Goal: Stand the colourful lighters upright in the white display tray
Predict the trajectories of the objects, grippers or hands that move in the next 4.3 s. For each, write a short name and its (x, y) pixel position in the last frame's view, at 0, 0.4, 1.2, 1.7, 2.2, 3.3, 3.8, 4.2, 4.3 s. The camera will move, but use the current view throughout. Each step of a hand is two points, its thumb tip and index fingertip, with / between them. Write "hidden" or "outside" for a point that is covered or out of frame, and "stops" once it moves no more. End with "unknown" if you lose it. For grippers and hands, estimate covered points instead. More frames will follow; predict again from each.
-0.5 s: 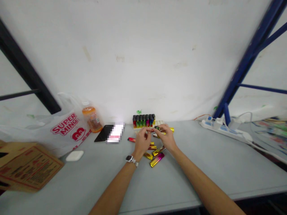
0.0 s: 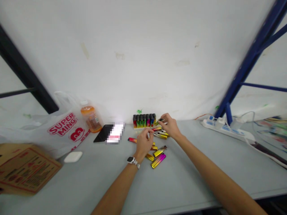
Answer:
yellow-green metallic lighter: (161, 136) (161, 136) (161, 136) (160, 137) (158, 130) (162, 135) stops
right hand: (159, 123)/(160, 119) (156, 120)/(156, 119) (158, 125)/(155, 116) (158, 138)/(159, 135) (155, 128)/(157, 129) (159, 130)/(162, 139) (157, 132)/(160, 140) stops

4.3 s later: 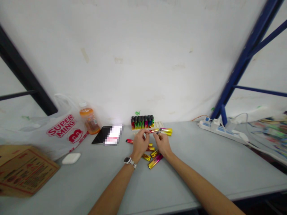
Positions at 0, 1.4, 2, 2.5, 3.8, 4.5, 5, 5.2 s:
yellow-green metallic lighter: (157, 136) (156, 136) (158, 131) (157, 127) (152, 124) stops
right hand: (153, 133)/(157, 141) (153, 133)/(155, 140) (155, 131)/(156, 131) (157, 127)/(157, 124) (153, 123)/(150, 122) (157, 128)/(154, 119) (161, 140)/(159, 136) (158, 137)/(157, 136)

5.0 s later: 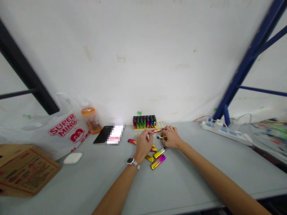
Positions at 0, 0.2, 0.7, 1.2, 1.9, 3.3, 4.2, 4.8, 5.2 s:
gold metallic lighter: (162, 137) (162, 136) (161, 132) (162, 133) (163, 138) (162, 138) (162, 138) (162, 133) (163, 127)
right hand: (163, 140)/(162, 136) (161, 137)/(160, 136) (158, 134)/(157, 134) (162, 126)/(158, 135) (162, 129)/(160, 141) (161, 131)/(160, 141) (162, 130)/(159, 142) (159, 129)/(159, 130) (161, 126)/(162, 125)

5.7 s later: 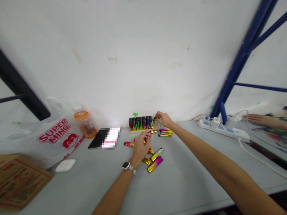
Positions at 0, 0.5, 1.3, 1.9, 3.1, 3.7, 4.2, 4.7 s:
gold metallic lighter: (165, 135) (165, 135) (165, 135) (165, 137) (162, 143) (160, 143) (160, 143) hidden
right hand: (156, 120)/(156, 118) (155, 119)/(153, 117) (159, 123)/(154, 115) (165, 139)/(163, 136) (160, 133)/(159, 145) (158, 135)/(157, 145) (159, 133)/(158, 146) unknown

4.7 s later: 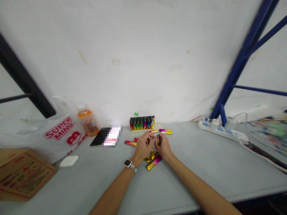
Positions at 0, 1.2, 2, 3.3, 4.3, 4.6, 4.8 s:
gold metallic lighter: hidden (159, 138) (159, 124) (154, 122) stops
left hand: (151, 138)/(155, 139) (151, 138)/(154, 140) (150, 138)/(154, 139) (150, 138)/(154, 139) (140, 132)/(142, 132) (139, 132)/(141, 133) (142, 133)/(144, 134)

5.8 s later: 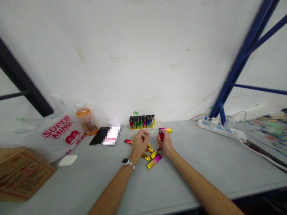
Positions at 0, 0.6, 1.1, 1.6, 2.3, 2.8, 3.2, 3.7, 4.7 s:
red and gold lighter: (161, 136) (160, 136) (160, 137) (160, 137) (160, 137) (160, 138) (159, 130) (158, 122) (154, 120)
right hand: (161, 129)/(161, 140) (160, 131)/(159, 141) (161, 129)/(159, 142) (161, 130)/(159, 141) (160, 131)/(159, 142) (161, 129)/(156, 140) (157, 128)/(157, 130) (157, 123)/(158, 121) (155, 119)/(154, 118)

